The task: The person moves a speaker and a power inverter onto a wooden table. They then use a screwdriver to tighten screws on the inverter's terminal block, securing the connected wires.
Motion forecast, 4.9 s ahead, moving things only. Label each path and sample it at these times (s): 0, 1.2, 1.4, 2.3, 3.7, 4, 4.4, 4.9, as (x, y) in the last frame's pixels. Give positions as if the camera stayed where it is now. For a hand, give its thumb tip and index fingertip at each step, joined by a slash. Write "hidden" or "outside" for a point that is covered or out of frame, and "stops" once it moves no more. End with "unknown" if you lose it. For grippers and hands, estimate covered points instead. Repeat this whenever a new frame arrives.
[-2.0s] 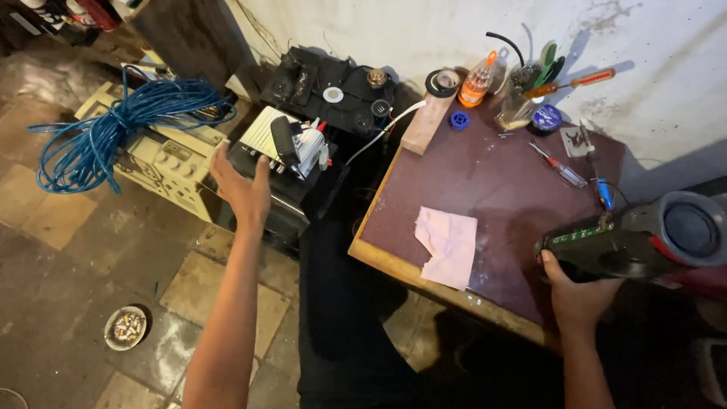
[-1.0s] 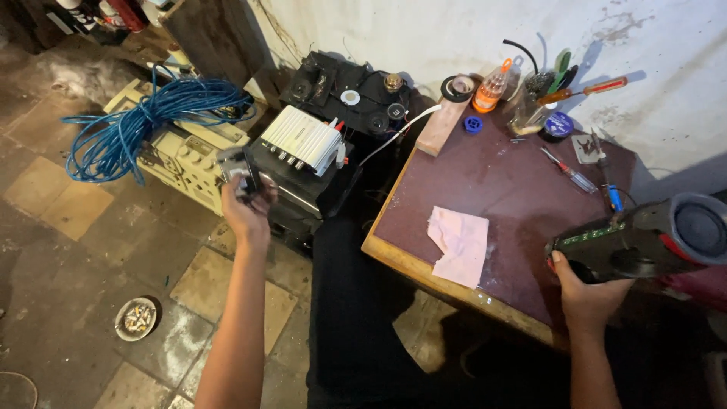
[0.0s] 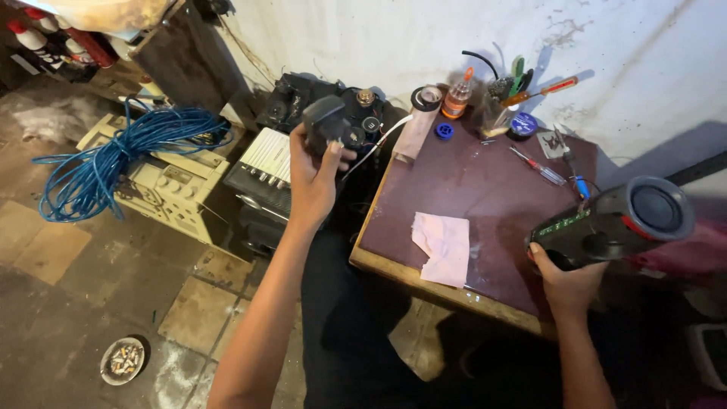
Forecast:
black cylindrical portable speaker: (613, 225) (614, 225) (613, 226) (607, 226) (615, 223) (616, 214) (645, 226) outside
black power adapter with cord: (326, 123) (468, 141) (472, 140) (466, 135) stops
pink cloth: (442, 248) (442, 248) (442, 248) (451, 241) (531, 164) stops
left hand: (336, 143)/(326, 126) (457, 153)/(450, 139) (458, 153)/(450, 137) (447, 241)/(452, 230) (430, 233)/(431, 219) stops
right hand: (536, 245)/(593, 234) (532, 245)/(581, 236) (543, 245)/(594, 236) (534, 252)/(583, 237) (640, 252)/(724, 239) (604, 207)/(677, 168) (674, 212)/(724, 197) outside

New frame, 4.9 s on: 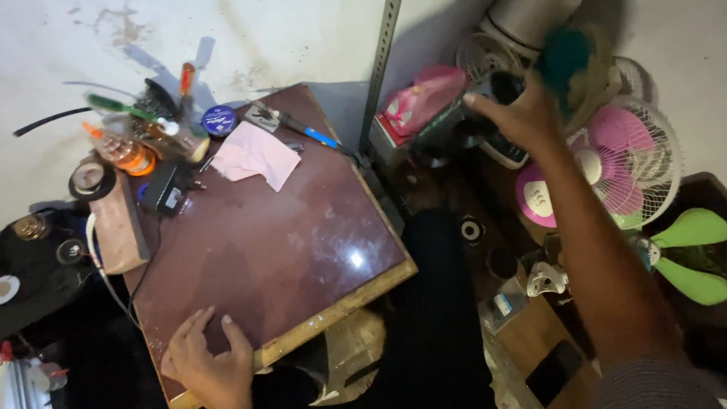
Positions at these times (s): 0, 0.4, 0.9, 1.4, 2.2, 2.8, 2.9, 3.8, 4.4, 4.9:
black cylindrical portable speaker: (468, 119) (453, 144) (438, 146) (461, 150) hidden hidden hidden hidden hidden hidden
silver inverter unit with black box base: (20, 389) (20, 389) (20, 389) (20, 389) (20, 389) (35, 408) (35, 407) outside outside (114, 329)
small terminal block with RCA leads: (47, 375) (47, 375) (47, 375) (47, 375) (47, 375) (47, 375) (47, 375) outside outside (189, 209)
left hand: (222, 317)/(211, 311) (219, 309)/(212, 307) (221, 307)/(213, 305) (228, 306)/(223, 299) outside outside outside outside outside outside/(35, 394)
right hand: (469, 98)/(507, 79) (458, 134)/(499, 121) (433, 142)/(463, 123) (448, 151)/(473, 114) (205, 340)/(189, 290) (65, 360)/(111, 360) (55, 357)/(100, 361) outside/(20, 404) outside (103, 245)/(149, 277)

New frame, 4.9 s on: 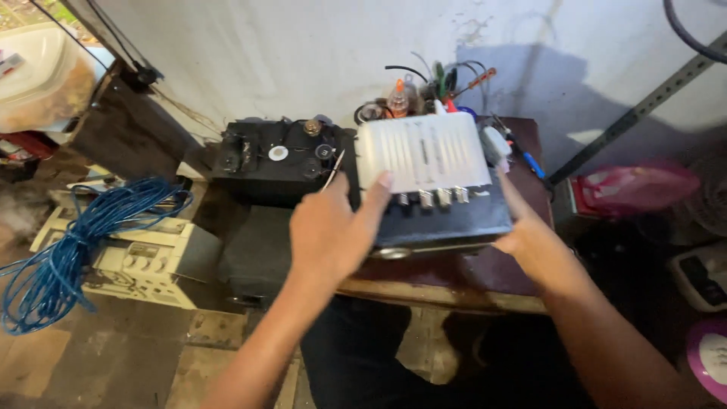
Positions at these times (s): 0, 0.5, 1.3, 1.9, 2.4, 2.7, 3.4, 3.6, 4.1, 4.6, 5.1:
silver inverter unit with black box base: (429, 184) (493, 217) (501, 216) stops
small terminal block with RCA leads: (495, 145) (557, 186) (567, 190) (588, 170) (574, 163) (530, 194) (522, 187) (522, 187) (522, 187) (522, 187) (513, 191)
left hand: (395, 186)/(363, 196) (482, 214)/(432, 212) (436, 206)/(432, 203) (407, 232)/(409, 224) (409, 235)/(413, 228) (408, 236)/(411, 228) (545, 212)/(514, 175) (552, 201)/(512, 169) (540, 196)/(515, 170) (538, 193)/(514, 170) (532, 181)/(521, 172)
right hand: (426, 143)/(412, 180) (501, 171)/(488, 192) (571, 189)/(556, 207) (586, 172)/(598, 152) (562, 169)/(578, 147) (509, 200)/(516, 180) (511, 145)/(513, 151) (510, 143)/(512, 150) (509, 139)/(512, 150) (525, 143)/(523, 150) (515, 130)/(514, 130)

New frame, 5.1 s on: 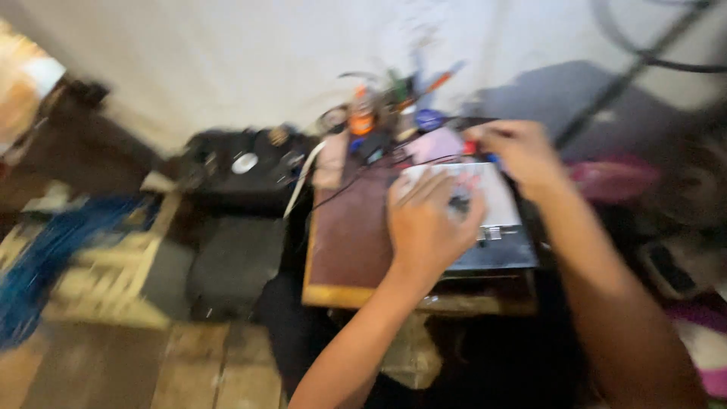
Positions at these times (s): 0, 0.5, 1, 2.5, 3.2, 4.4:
small terminal block with RCA leads: (461, 198) (388, 171) hidden hidden hidden (225, 268)
left hand: (478, 188)/(467, 179) (404, 158)/(414, 156) (412, 157)/(411, 154) (214, 234)/(209, 229) (262, 260)/(239, 236) (433, 195)/(384, 173)
right hand: (470, 133)/(469, 132) (512, 169)/(505, 156) (494, 145)/(489, 133) (536, 240)/(538, 230) (525, 239)/(522, 230) (512, 224)/(511, 212)

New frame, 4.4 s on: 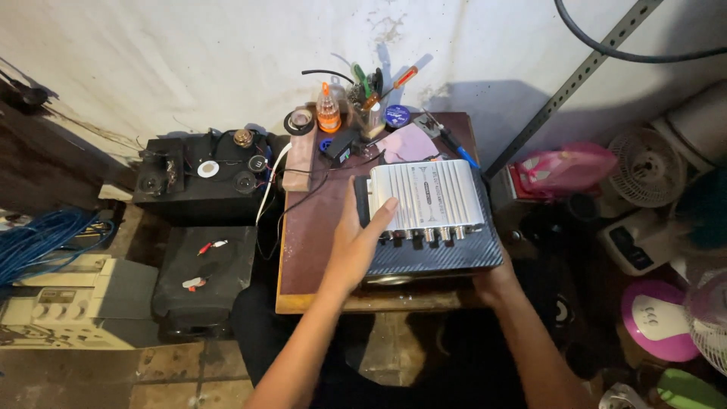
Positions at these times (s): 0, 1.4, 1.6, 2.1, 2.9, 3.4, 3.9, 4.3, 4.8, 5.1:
black power adapter with cord: (343, 145) (343, 145) (343, 145) (343, 145) (343, 145) (339, 147) (315, 158) (325, 151) (347, 145) (350, 146)
silver inverter unit with black box base: (427, 220) (417, 211) (408, 219) (401, 215) (405, 214) (399, 217) stops
left hand: (399, 200)/(351, 177) (378, 203)/(378, 149) (339, 206)/(354, 162) (329, 225)/(341, 177) (337, 211)/(341, 208) (320, 205)/(322, 187) (58, 151)/(122, 129) (93, 159)/(134, 164) (322, 190)/(305, 191) (320, 182)/(317, 185)
right hand: (482, 222)/(481, 209) (452, 277)/(506, 235) (426, 278)/(484, 245) (425, 279)/(485, 241) (438, 274)/(484, 241) (439, 277)/(481, 241) (450, 285)/(482, 251) (493, 298)/(507, 274) (518, 280)/(528, 260) (516, 287)/(520, 267)

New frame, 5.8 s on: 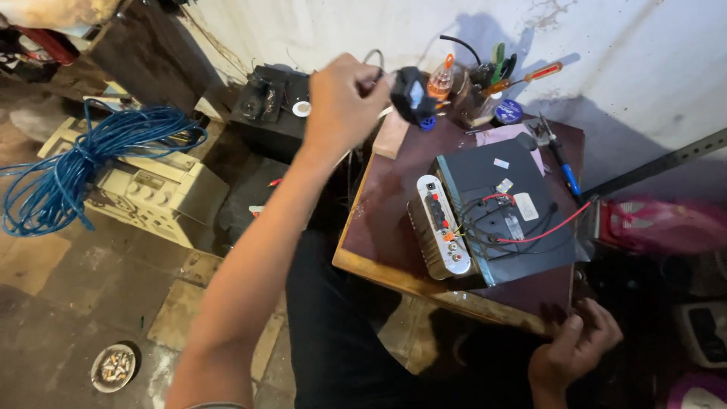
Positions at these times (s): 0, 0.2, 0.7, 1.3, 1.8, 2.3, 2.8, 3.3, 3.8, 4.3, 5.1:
black power adapter with cord: (411, 94) (328, 88) (242, 138) (264, 168) (262, 168) (263, 163) (268, 160) (270, 160) (270, 162) (277, 160) (277, 160)
left hand: (391, 77)/(363, 104) (315, 63)/(291, 94) (234, 124)/(215, 148) (256, 174)/(249, 177) (247, 186)/(230, 179) (245, 187)/(235, 184) (249, 194)/(225, 186) (241, 198)/(216, 188) (246, 202)/(221, 194) (252, 182)/(237, 171) (407, 177)/(421, 158)
right hand: (578, 320)/(585, 303) (573, 317)/(583, 301) (559, 303)/(564, 290) (558, 303)/(562, 289) (556, 302)/(556, 287) (556, 300)/(551, 288) (558, 299)/(551, 288) (556, 302)/(570, 284) (555, 301)/(570, 282) (557, 298)/(568, 282) (549, 267)/(567, 251)

